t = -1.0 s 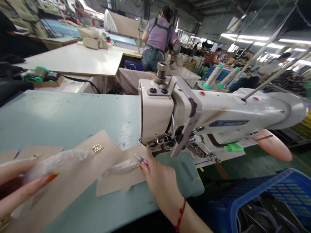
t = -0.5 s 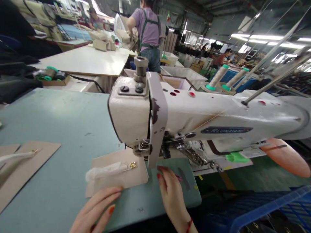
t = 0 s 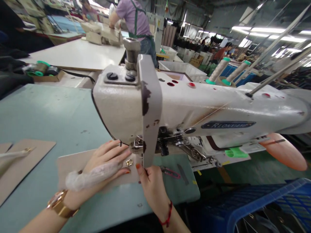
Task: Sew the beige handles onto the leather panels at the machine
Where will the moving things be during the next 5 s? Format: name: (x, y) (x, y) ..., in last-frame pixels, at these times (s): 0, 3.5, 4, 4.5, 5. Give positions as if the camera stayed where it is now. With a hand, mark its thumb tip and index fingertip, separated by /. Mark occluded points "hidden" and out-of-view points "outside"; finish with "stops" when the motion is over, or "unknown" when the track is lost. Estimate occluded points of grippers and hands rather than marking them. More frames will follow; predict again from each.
small beige leather panel with wrapped handle: (100, 170) (111, 157) (112, 158) (107, 157) (103, 157)
right hand: (138, 164)/(141, 180) (136, 151)/(133, 164) (136, 151)/(134, 165) (139, 179)/(135, 194) (141, 192)/(139, 205)

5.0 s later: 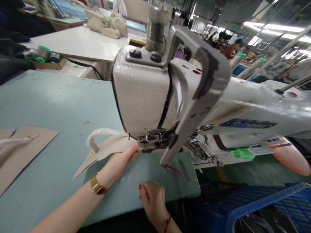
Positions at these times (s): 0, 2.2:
small beige leather panel with wrapped handle: (107, 149) (122, 194)
right hand: (143, 185)/(141, 198) (140, 154)/(143, 167)

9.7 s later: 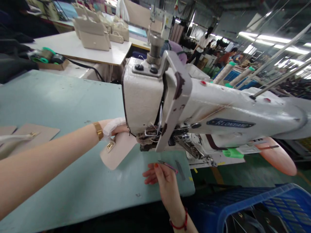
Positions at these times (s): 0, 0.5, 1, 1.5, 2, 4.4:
small beige leather panel with wrapped handle: hidden (127, 153) (128, 156) (128, 156) (129, 154) (136, 158)
right hand: (157, 161)/(148, 166) (143, 154)/(138, 163) (138, 153)/(137, 166) (138, 153)/(137, 166) (139, 150)/(138, 162) (150, 147)/(149, 152)

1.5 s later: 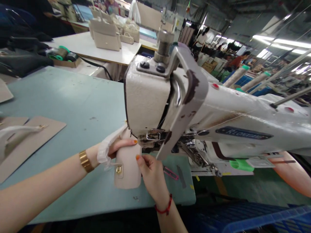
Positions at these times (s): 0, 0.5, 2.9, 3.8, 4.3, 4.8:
small beige leather panel with wrapped handle: (128, 157) (129, 155) (136, 160) (135, 155) (134, 155) (129, 148)
left hand: (138, 142)/(140, 141) (139, 140)/(137, 139) (143, 149)/(137, 140) (144, 144)/(138, 135) unknown
right hand: (138, 155)/(136, 169) (140, 152)/(138, 165) (151, 150)/(150, 155) (151, 150)/(148, 159) (144, 150)/(141, 159) (140, 153)/(136, 162)

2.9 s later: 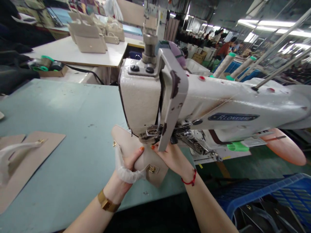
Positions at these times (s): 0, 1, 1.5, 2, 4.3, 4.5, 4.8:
small beige leather panel with wrapped handle: (140, 157) (139, 153) (138, 153) (132, 148) (120, 136) stops
right hand: (153, 146)/(153, 151) (153, 146)/(152, 155) (147, 147)/(145, 156) (143, 150)/(141, 159) (145, 182)/(141, 189) stops

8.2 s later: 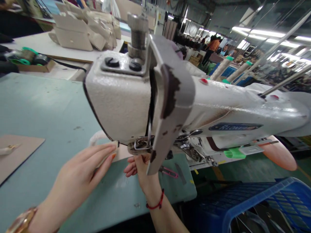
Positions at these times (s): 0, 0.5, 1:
small beige leather panel with wrapped handle: (119, 152) (93, 159) (90, 155)
left hand: (113, 163)/(115, 157) (133, 150)/(129, 159) (132, 147)/(126, 159)
right hand: (136, 148)/(127, 161) (136, 167)/(128, 181) (134, 190)/(135, 201)

